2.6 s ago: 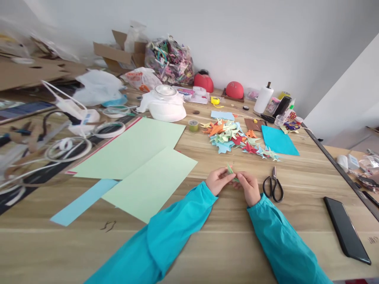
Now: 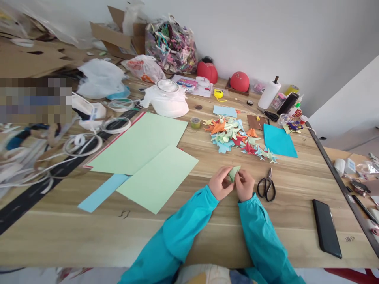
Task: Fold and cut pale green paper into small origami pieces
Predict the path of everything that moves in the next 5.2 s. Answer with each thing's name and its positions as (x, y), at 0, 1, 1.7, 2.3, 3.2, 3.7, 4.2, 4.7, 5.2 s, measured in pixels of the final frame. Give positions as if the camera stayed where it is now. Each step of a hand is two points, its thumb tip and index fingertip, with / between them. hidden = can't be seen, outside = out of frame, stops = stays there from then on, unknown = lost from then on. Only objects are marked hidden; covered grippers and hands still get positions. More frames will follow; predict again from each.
small folded pale green paper: (234, 173) (231, 177) (228, 179) (226, 180) (229, 178) (233, 181) (234, 179) (236, 179) (233, 176)
left hand: (233, 182)/(234, 167) (230, 181)/(230, 166) (229, 174)/(230, 171) (228, 173)/(230, 173) (228, 171)/(229, 174) (232, 177)/(231, 179) (235, 179)/(232, 178) (236, 182)/(228, 188) (234, 177)/(230, 184)
right hand: (236, 174)/(234, 173) (238, 178)/(233, 173) (234, 178)/(233, 171) (229, 178)/(230, 178) (234, 175)/(235, 179) (236, 173)/(236, 176) stops

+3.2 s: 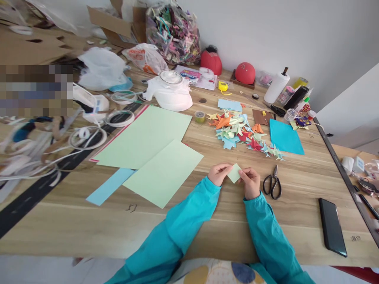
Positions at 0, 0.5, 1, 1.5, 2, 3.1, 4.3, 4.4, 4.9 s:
left hand: (234, 167)/(235, 170) (238, 173)/(237, 175) (241, 175)/(238, 174) (242, 178)/(233, 184) (240, 173)/(235, 179) (238, 172)/(233, 164) (237, 170)/(239, 164) (238, 173)/(240, 164) (237, 172)/(236, 161)
right hand: (239, 171)/(241, 175) (242, 169)/(242, 172) (244, 168)/(243, 171) stops

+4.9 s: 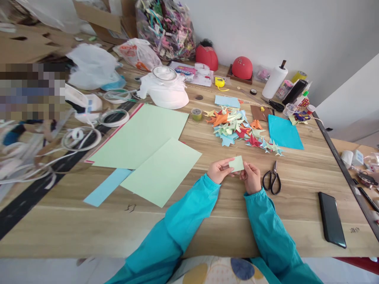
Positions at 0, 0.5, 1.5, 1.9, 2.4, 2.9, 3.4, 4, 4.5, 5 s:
left hand: (236, 169)/(235, 158) (236, 168)/(236, 158) (237, 170)/(236, 163) (237, 170)/(236, 165) (235, 168)/(235, 167) (235, 168)/(235, 166) (238, 171)/(235, 170) (238, 168)/(237, 172) (240, 170)/(238, 174) (241, 171)/(238, 175)
right hand: (244, 163)/(241, 166) (244, 163)/(243, 159) (240, 169)/(241, 167) (240, 169)/(241, 167) (239, 170)/(240, 163) (238, 169)/(239, 166) (242, 165)/(243, 166) (243, 164)/(244, 165) stops

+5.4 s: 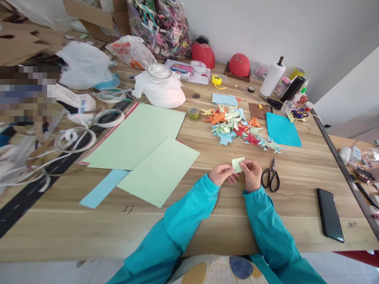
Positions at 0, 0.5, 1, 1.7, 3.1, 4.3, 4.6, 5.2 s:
right hand: (241, 163)/(243, 164) (239, 164)/(241, 165) (240, 163)/(245, 162) (241, 163)/(245, 161) (238, 165)/(239, 171) (235, 166)/(237, 172) (238, 164)/(238, 173) (241, 162)/(237, 169)

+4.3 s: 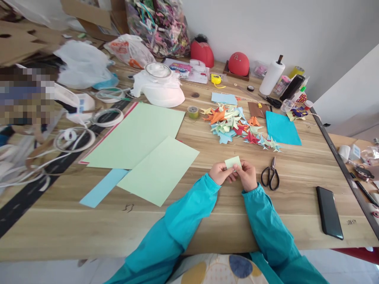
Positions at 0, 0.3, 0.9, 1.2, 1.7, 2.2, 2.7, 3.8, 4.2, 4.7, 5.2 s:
right hand: (235, 165)/(237, 171) (238, 163)/(238, 171) (241, 161)/(237, 168) (240, 161)/(238, 168) (239, 161)/(238, 171) (240, 161)/(239, 171) (239, 162)/(239, 170) (246, 158)/(241, 168) (242, 160)/(240, 170) (241, 160)/(241, 171) (237, 163)/(240, 170)

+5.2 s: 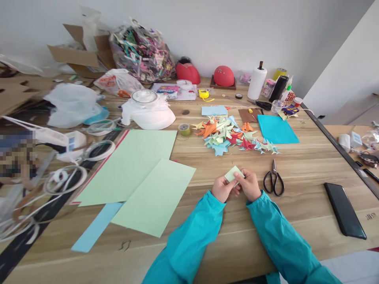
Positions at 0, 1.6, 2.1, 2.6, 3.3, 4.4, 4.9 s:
left hand: (241, 178)/(239, 184) (239, 178)/(237, 182) (226, 169)/(226, 172) (225, 169)/(224, 173) (223, 167)/(225, 173) (230, 171)/(230, 166) (230, 169)/(230, 166)
right hand: (235, 173)/(240, 180) (245, 165)/(242, 175) (236, 175)/(236, 178) (232, 178)/(232, 182) (233, 175)/(232, 186) (232, 176)/(231, 178) (237, 173)/(233, 174)

